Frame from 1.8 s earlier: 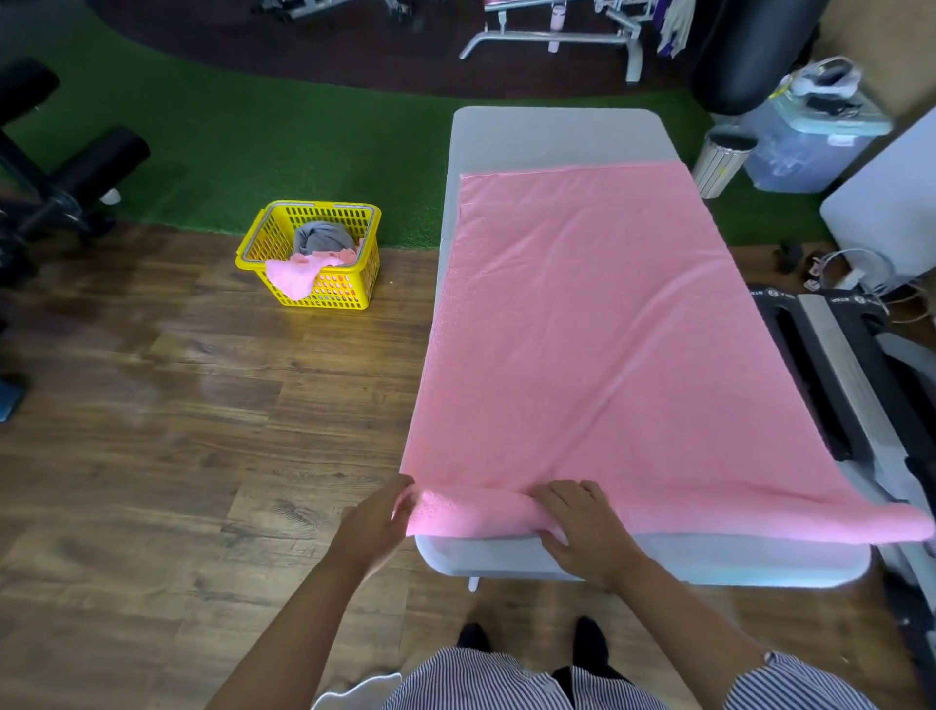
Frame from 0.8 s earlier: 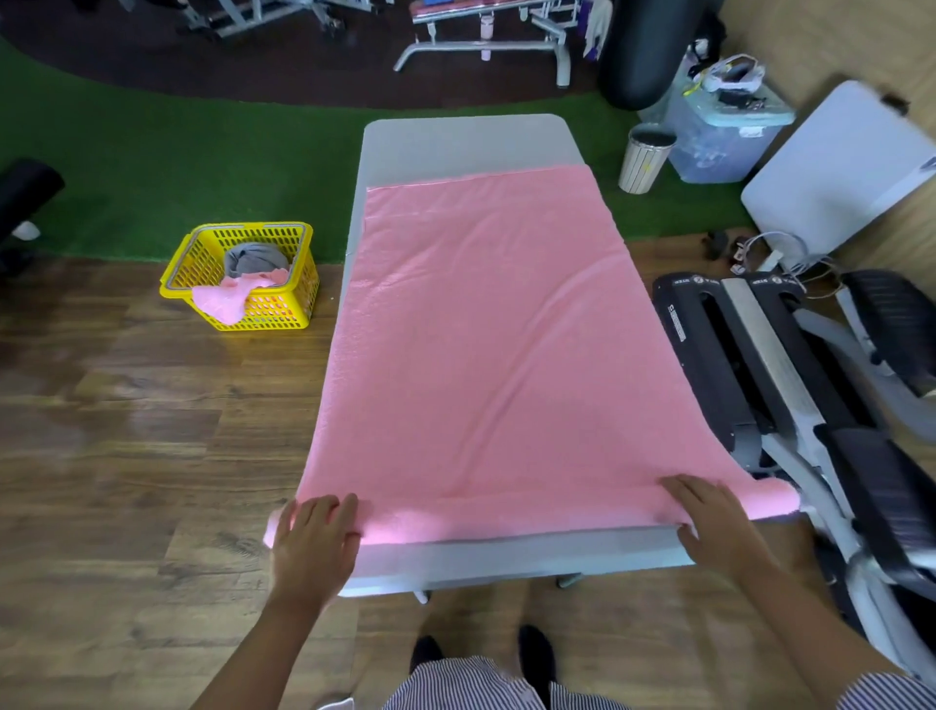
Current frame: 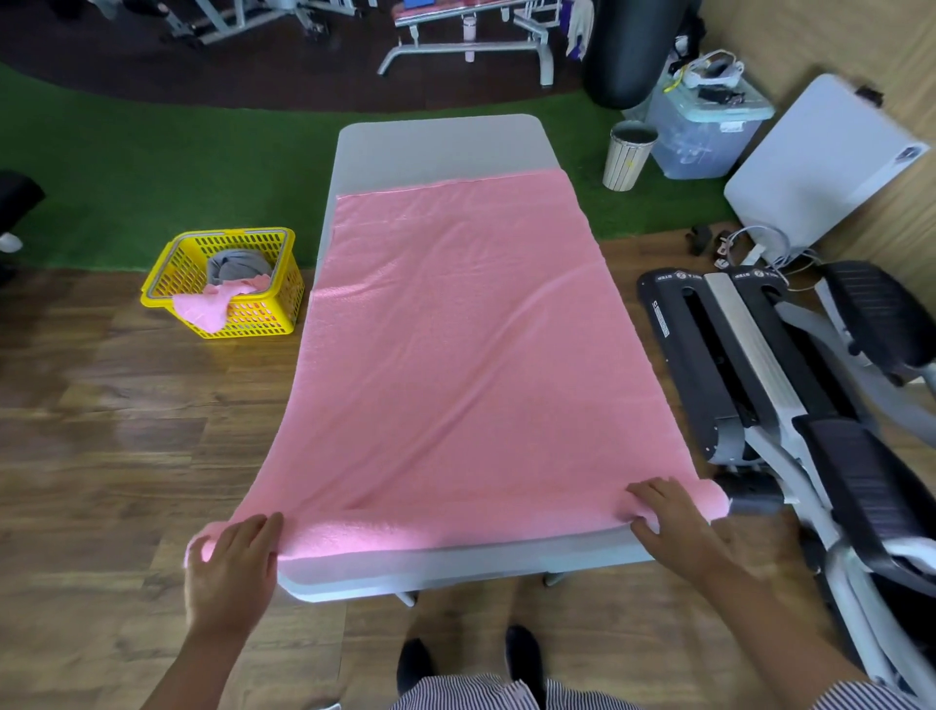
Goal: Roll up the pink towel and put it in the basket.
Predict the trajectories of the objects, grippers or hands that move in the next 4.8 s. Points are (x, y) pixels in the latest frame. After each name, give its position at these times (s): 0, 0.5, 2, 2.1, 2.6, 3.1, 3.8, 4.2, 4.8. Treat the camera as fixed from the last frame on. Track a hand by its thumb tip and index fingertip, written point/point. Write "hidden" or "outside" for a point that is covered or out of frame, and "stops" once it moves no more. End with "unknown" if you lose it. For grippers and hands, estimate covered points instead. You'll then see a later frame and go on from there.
left hand: (259, 554)/(270, 528) (273, 554)/(269, 528) (303, 530)/(313, 512) (303, 528)/(305, 505) (293, 535)/(307, 509) (297, 531)/(297, 505) (299, 526)/(303, 496) (308, 531)/(315, 511) (312, 542)/(318, 510)
right hand: (638, 521)/(630, 497) (637, 520)/(635, 498) (661, 507)/(645, 484) (663, 509)/(646, 482) (651, 508)/(639, 479) (654, 506)/(646, 473) (669, 512)/(648, 477) (661, 498)/(643, 474) (652, 506)/(643, 469)

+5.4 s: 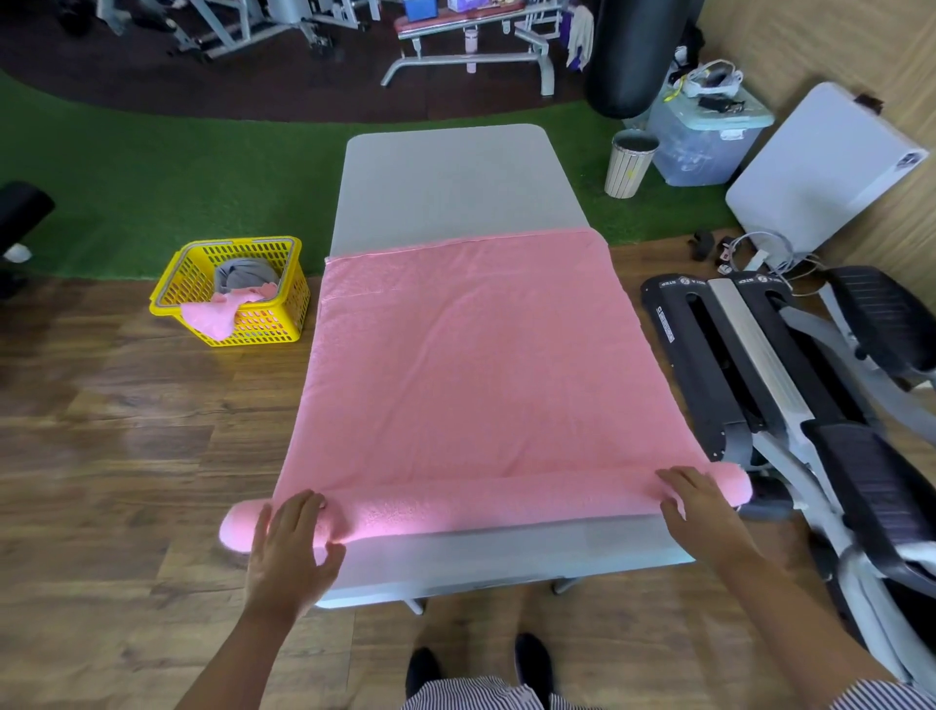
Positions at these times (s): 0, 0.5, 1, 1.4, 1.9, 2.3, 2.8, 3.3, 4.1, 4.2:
left hand: (329, 544)/(318, 512) (307, 529)/(335, 505) (319, 542)/(313, 511) (280, 552)/(293, 518) (273, 556)/(295, 518) (314, 541)/(312, 510) (322, 537)/(324, 509) (329, 527)/(338, 491) (360, 534)/(356, 487) (362, 528)/(357, 488)
right hand: (671, 505)/(661, 479) (674, 512)/(660, 483) (674, 501)/(662, 471) (662, 505)/(642, 471) (658, 505)/(649, 477) (660, 517)/(649, 479) (652, 503)/(640, 469) (657, 503)/(637, 468) (644, 502)/(630, 463) (646, 499)/(631, 460)

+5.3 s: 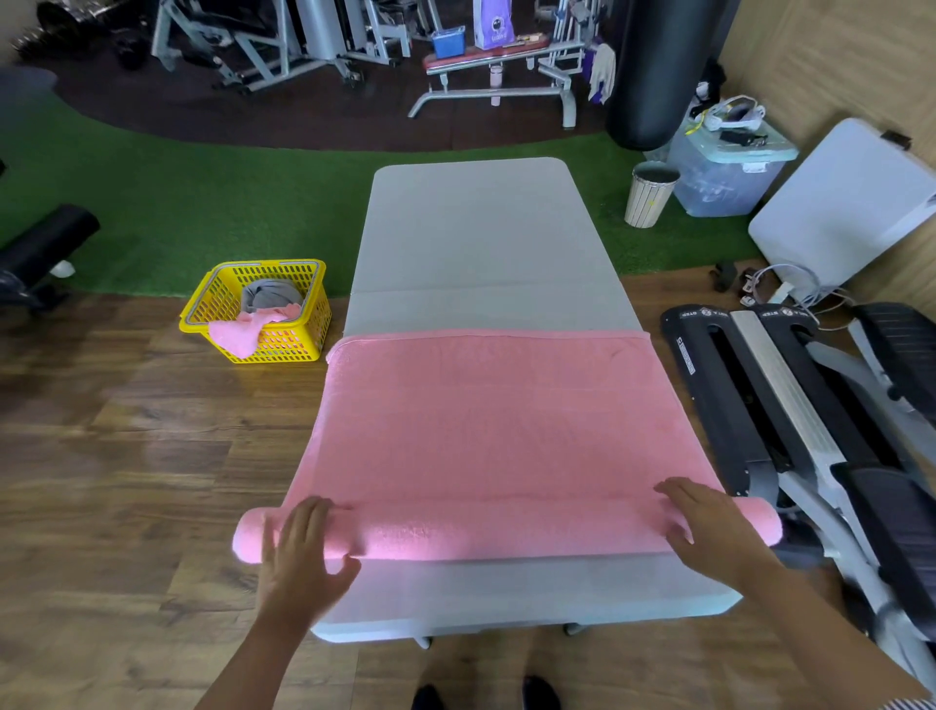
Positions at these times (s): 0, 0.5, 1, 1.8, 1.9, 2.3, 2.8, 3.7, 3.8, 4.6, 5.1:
large pink towel: (500, 457) (501, 470) (501, 462) (502, 468) (504, 474) (504, 478) (507, 496) (505, 499) (504, 496) (505, 520) (502, 516)
left hand: (345, 571)/(330, 521) (314, 559)/(328, 533) (350, 581)/(348, 528) (364, 568)/(366, 526) (361, 561)/(368, 532) (354, 554)/(361, 519) (363, 569)/(367, 532) (319, 551)/(332, 520) (326, 549)/(336, 517) (319, 566)/(327, 534) (343, 580)/(352, 532)
right hand: (673, 530)/(657, 495) (680, 530)/(666, 500) (663, 542)/(654, 499) (654, 533)/(646, 495) (654, 525)/(647, 496) (662, 516)/(646, 495) (655, 524)/(650, 495) (623, 528)/(621, 492) (629, 524)/(635, 491) (660, 563)/(653, 517) (661, 548)/(654, 501)

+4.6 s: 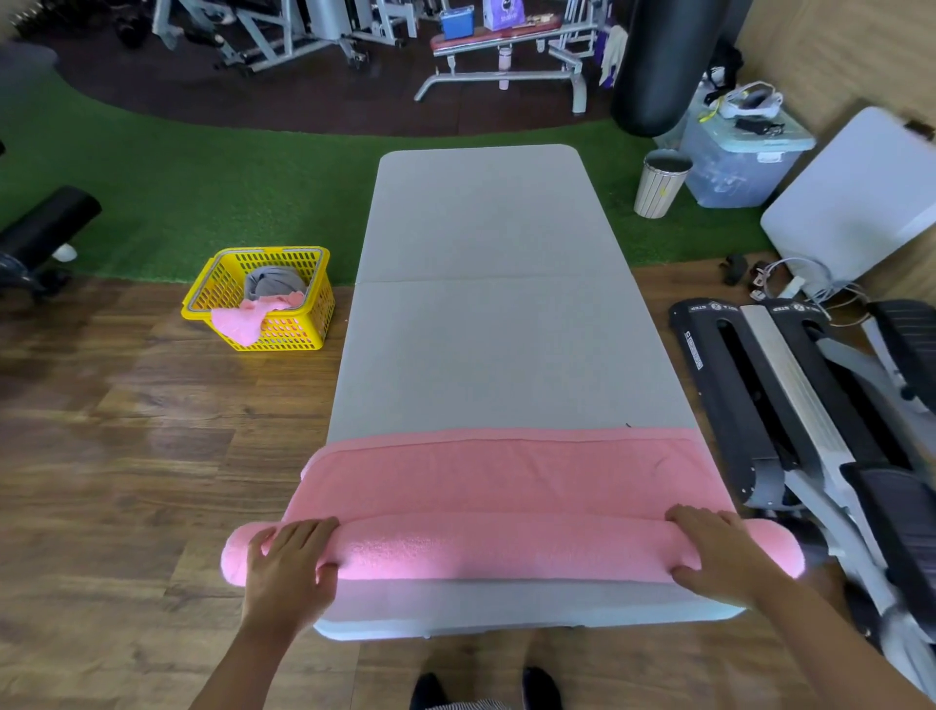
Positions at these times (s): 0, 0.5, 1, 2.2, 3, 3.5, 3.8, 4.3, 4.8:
large pink towel: (512, 521) (509, 516) (509, 506) (502, 506) (489, 509) (460, 498) (460, 500) (459, 493) (466, 480)
left hand: (323, 564)/(331, 531) (347, 579)/(356, 530) (348, 568)/(341, 511) (290, 571)/(298, 502) (334, 452)/(366, 434) (371, 461)/(399, 416) (366, 470)/(400, 433) (374, 476)/(402, 419) (405, 507)/(406, 417)
right hand: (671, 568)/(663, 520) (672, 552)/(664, 503) (648, 535)/(645, 491) (646, 495)/(695, 490) (525, 417)/(533, 382) (451, 451)/(458, 415) (450, 454)/(455, 422) (449, 461)/(449, 438) (483, 437)/(497, 401)

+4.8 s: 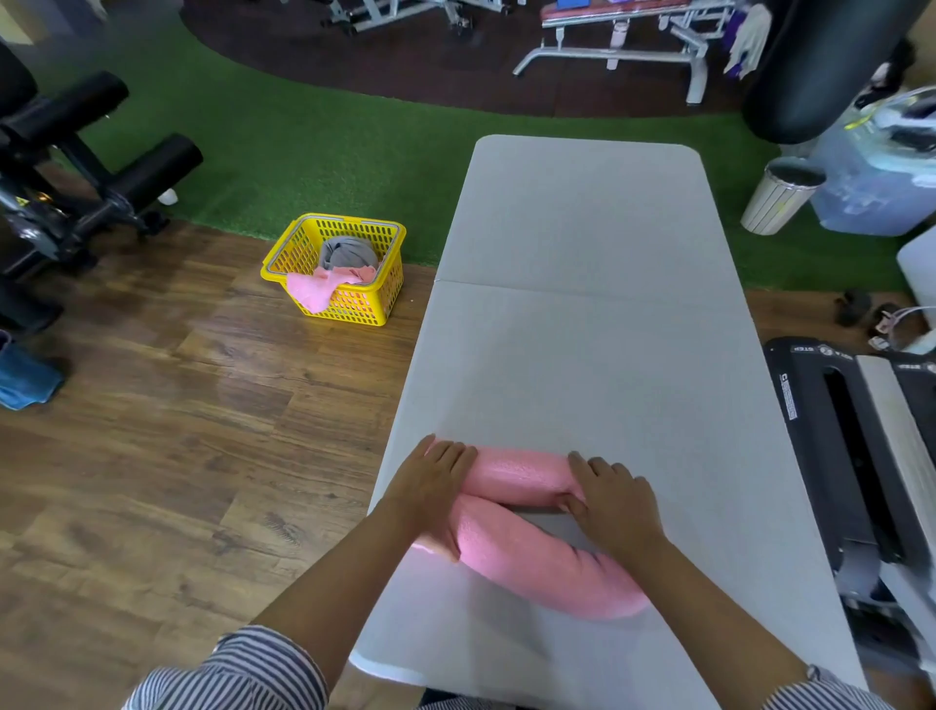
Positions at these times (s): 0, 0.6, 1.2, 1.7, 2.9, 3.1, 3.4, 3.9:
large pink towel: (529, 534) (507, 558) (512, 563) (430, 500) (241, 263) (246, 229) (254, 204) (286, 190)
left hand: (458, 548)/(472, 446) (445, 587)/(461, 481) (444, 578)/(471, 490) (366, 525)/(375, 444) (200, 283)/(210, 239) (202, 265)/(212, 226) (209, 231)/(227, 196) (247, 208)/(266, 184)
right hand: (556, 491)/(576, 449) (547, 611)/(555, 501) (555, 608)/(547, 506) (478, 531)/(467, 461) (254, 301)/(280, 262) (252, 259)/(281, 230) (254, 224)/(286, 205) (288, 204)/(314, 194)

